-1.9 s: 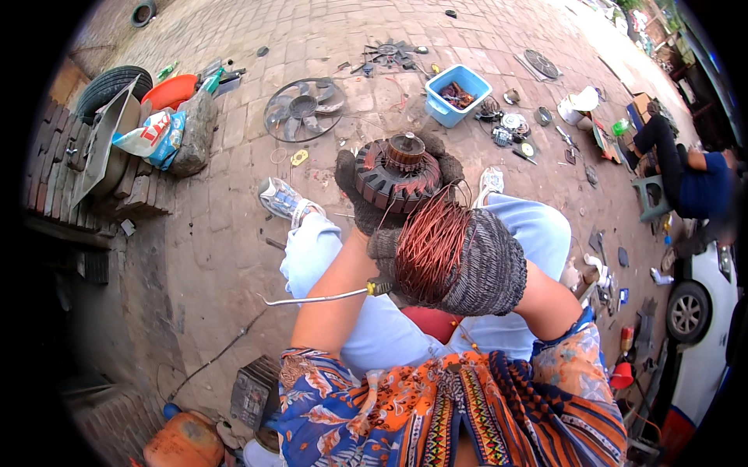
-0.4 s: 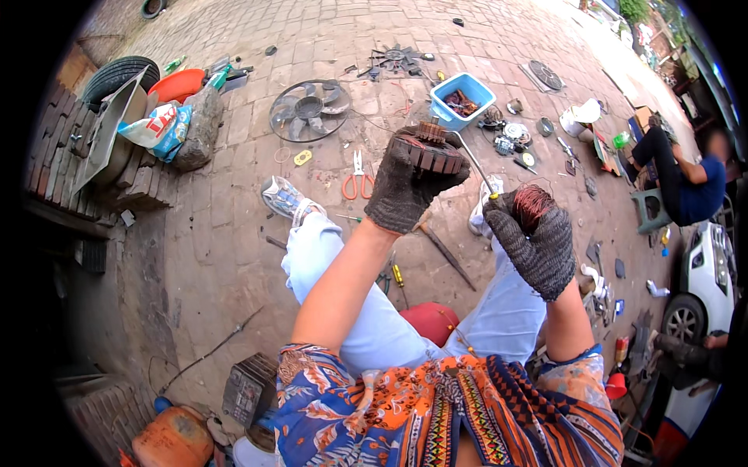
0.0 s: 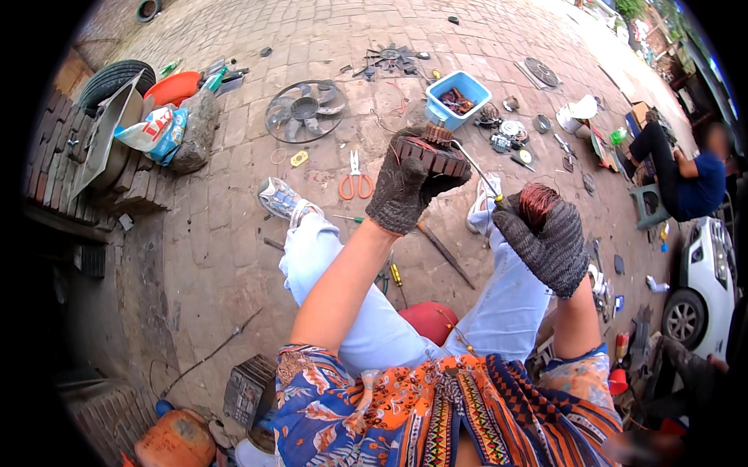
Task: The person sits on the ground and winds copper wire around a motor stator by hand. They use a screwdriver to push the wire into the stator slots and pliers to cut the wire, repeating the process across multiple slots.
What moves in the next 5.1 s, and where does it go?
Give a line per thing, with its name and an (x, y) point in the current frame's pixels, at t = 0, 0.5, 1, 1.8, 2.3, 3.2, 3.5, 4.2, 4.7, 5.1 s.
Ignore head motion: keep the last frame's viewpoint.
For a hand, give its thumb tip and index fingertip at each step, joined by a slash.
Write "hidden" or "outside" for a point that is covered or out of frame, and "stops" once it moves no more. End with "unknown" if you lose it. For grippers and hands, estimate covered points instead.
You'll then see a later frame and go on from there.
coiled bundle of copper wire: (538, 203) (538, 201) (535, 202) (528, 206) (534, 205) (520, 201) (519, 199) (532, 199) (520, 201) (510, 203)
left hand: (413, 163)/(436, 132) (417, 157)/(433, 137) (427, 155)/(436, 137) (423, 164)/(437, 137) (423, 159)/(424, 133) (424, 164)/(431, 140) (416, 160)/(438, 147) (419, 156)/(439, 141) (430, 163)/(435, 142) (426, 164)/(435, 142)
right hand: (499, 222)/(506, 211) (501, 220)/(505, 210) (500, 222)/(511, 214) (500, 218)/(500, 229) (501, 224)/(507, 218) (496, 209)/(500, 235) (499, 204)/(503, 234) (499, 219)/(506, 212) (493, 216)/(501, 223) (493, 209)/(492, 231)

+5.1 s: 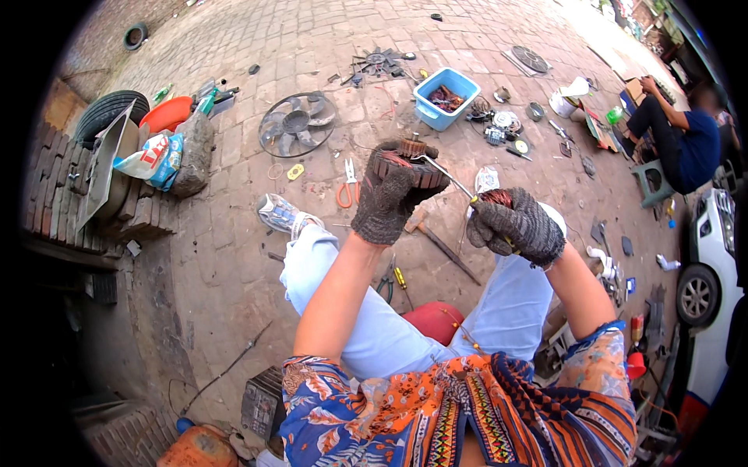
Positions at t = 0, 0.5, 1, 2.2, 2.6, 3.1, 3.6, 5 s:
slotted motor core with copper windings: (413, 167) (425, 169) (423, 171) (423, 177) (417, 173) (402, 162) (394, 167) (390, 164)
bent-tip screwdriver with yellow and black handle: (470, 195) (462, 179) (482, 195) (469, 203) (472, 195) (476, 200) (471, 207) (448, 212)
coiled bundle of copper wire: (497, 200) (502, 185) (534, 195) (493, 204) (506, 193) (509, 206) hidden (470, 219)
left hand: (405, 171)/(416, 147) (422, 174)/(434, 153) (404, 166)/(439, 161) (402, 175)/(433, 156) (414, 178)/(418, 147) (433, 185)/(390, 138) (428, 191)/(387, 139) (417, 178)/(391, 143)
right hand: (479, 209)/(481, 230) (467, 202)/(475, 196) (482, 216)/(506, 210) (474, 212)/(476, 230) (479, 204)/(481, 216) (488, 199)/(495, 239) (492, 200)/(502, 247) (452, 220)/(445, 241)

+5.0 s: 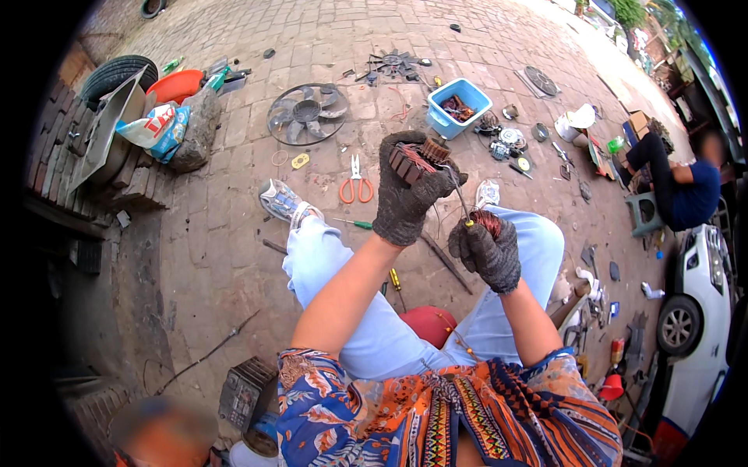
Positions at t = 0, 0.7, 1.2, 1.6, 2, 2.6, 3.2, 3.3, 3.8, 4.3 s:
bent-tip screwdriver with yellow and black handle: (466, 215) (466, 206) (460, 204) (468, 210) (461, 215) (462, 208) (475, 191) (460, 210) stops
coiled bundle of copper wire: (486, 224) (494, 217) (489, 215) (452, 246) (480, 232) (444, 250) (496, 209) (491, 219) stops
left hand: (446, 178)/(422, 141) (381, 144)/(425, 134) (376, 145)/(410, 128) (384, 146)/(410, 122) (385, 148)/(427, 129) (374, 136)/(430, 132) (377, 139)/(419, 143) (380, 136)/(415, 139) (377, 137)/(403, 131) (385, 135)/(398, 157)
right hand: (471, 223)/(459, 243) (469, 228)/(467, 234) (469, 207)/(459, 232) (483, 213)/(475, 238) (462, 229)/(448, 250) (476, 210)/(468, 237) (471, 206)/(460, 225) (463, 217)/(458, 237) (454, 224)/(462, 232) (454, 225)/(464, 234)

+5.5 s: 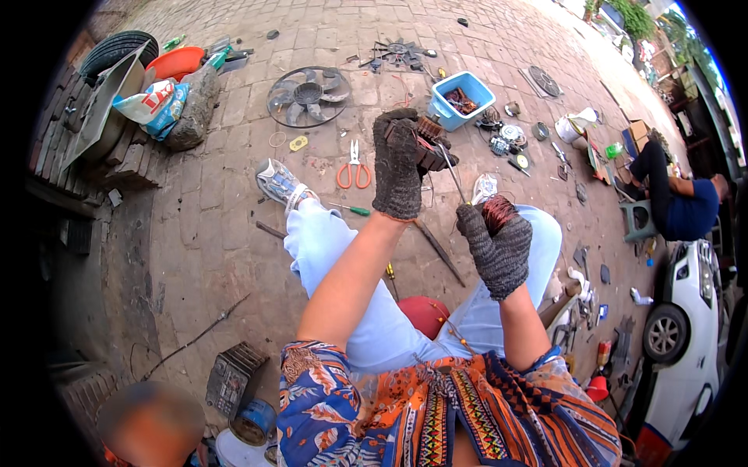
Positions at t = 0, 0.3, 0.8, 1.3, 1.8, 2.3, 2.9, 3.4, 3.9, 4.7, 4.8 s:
slotted motor core with copper windings: (428, 145) (428, 145) (436, 154) (433, 153) (434, 152) (430, 148) (422, 144) (423, 143) (420, 143) (413, 140) (412, 138)
coiled bundle of copper wire: (498, 212) (498, 213) (510, 219) (504, 222) (498, 221) (484, 220) (483, 216) (483, 216) (485, 216) stops
left hand: (402, 125)/(410, 132) (401, 124)/(412, 148) (404, 128)/(425, 124) (403, 128)/(424, 123) (409, 133)/(418, 125) (410, 134)/(413, 122) (387, 125)/(412, 129) (391, 130)/(407, 119) (398, 126)/(409, 120) (402, 126)/(401, 115) (399, 125)/(403, 115)
right hand: (461, 216)/(466, 217) (465, 213)/(469, 220) (474, 218)/(477, 223) (468, 221)/(473, 232) (465, 218)/(471, 238) (460, 210)/(451, 234) (453, 212)/(451, 228) (452, 212)/(451, 228) (451, 214)/(458, 228) (453, 213)/(464, 224) (454, 211)/(463, 222)

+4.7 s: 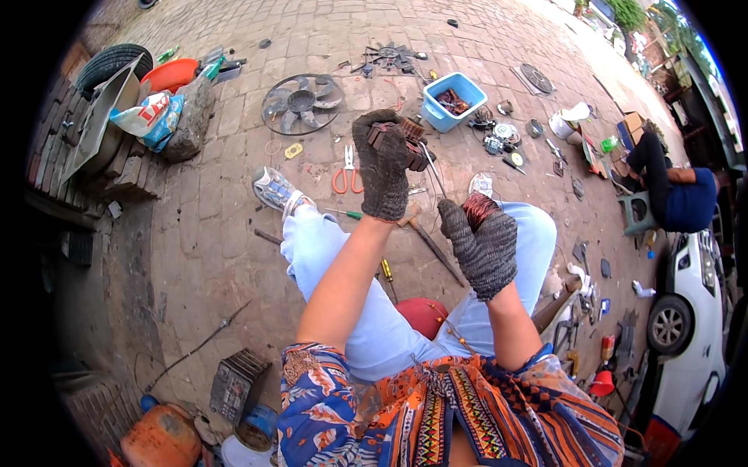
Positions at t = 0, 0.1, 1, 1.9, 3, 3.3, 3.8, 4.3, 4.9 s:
slotted motor core with copper windings: (401, 142) (400, 141) (408, 146) (415, 149) (406, 148) (411, 148) (411, 146) (417, 151) (410, 158)
bent-tip screwdriver with yellow and black handle: (444, 194) (444, 195) (444, 198) (451, 196) (451, 202) stops
left hand: (389, 130)/(389, 118) (386, 129)/(390, 118) (383, 133)/(395, 124) (396, 133)/(399, 126) (396, 136)/(392, 123) (413, 143)/(395, 122) (403, 137)/(395, 121) (397, 137)/(399, 122) (364, 140)/(411, 128)
right hand: (443, 212)/(455, 224) (444, 211)/(454, 222) (444, 212)/(455, 226) (448, 211)/(456, 223) (448, 217)/(463, 229) (453, 219)/(459, 233) (453, 220)/(457, 237) (452, 218)/(449, 241) (460, 208)/(451, 237)

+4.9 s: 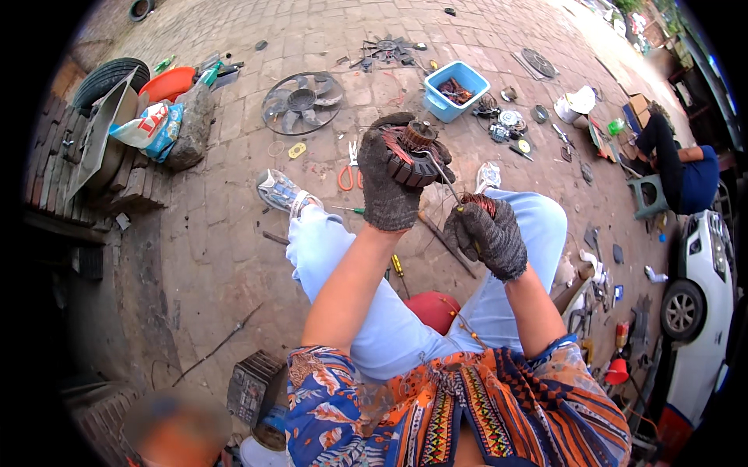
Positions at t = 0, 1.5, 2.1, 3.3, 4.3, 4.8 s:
slotted motor core with copper windings: (411, 154) (415, 157) (423, 159) (396, 149) (365, 177) (374, 211)
bent-tip screwdriver with yellow and black handle: (457, 201) (464, 186) (465, 184) (449, 181) (420, 203) (396, 159)
coiled bundle of copper wire: (478, 205) (505, 186) (504, 184) (493, 174) (447, 207) (416, 262)
left hand: (363, 138)/(411, 122) (377, 123)/(414, 139) (384, 121)/(428, 140) (378, 133)/(383, 127) (331, 162)/(359, 165) (359, 193)/(370, 203)
right hand: (465, 204)/(458, 233) (462, 201)/(483, 204) (459, 198)/(481, 199) (453, 194)/(486, 199) (430, 203)/(426, 219) (401, 263)/(408, 269)

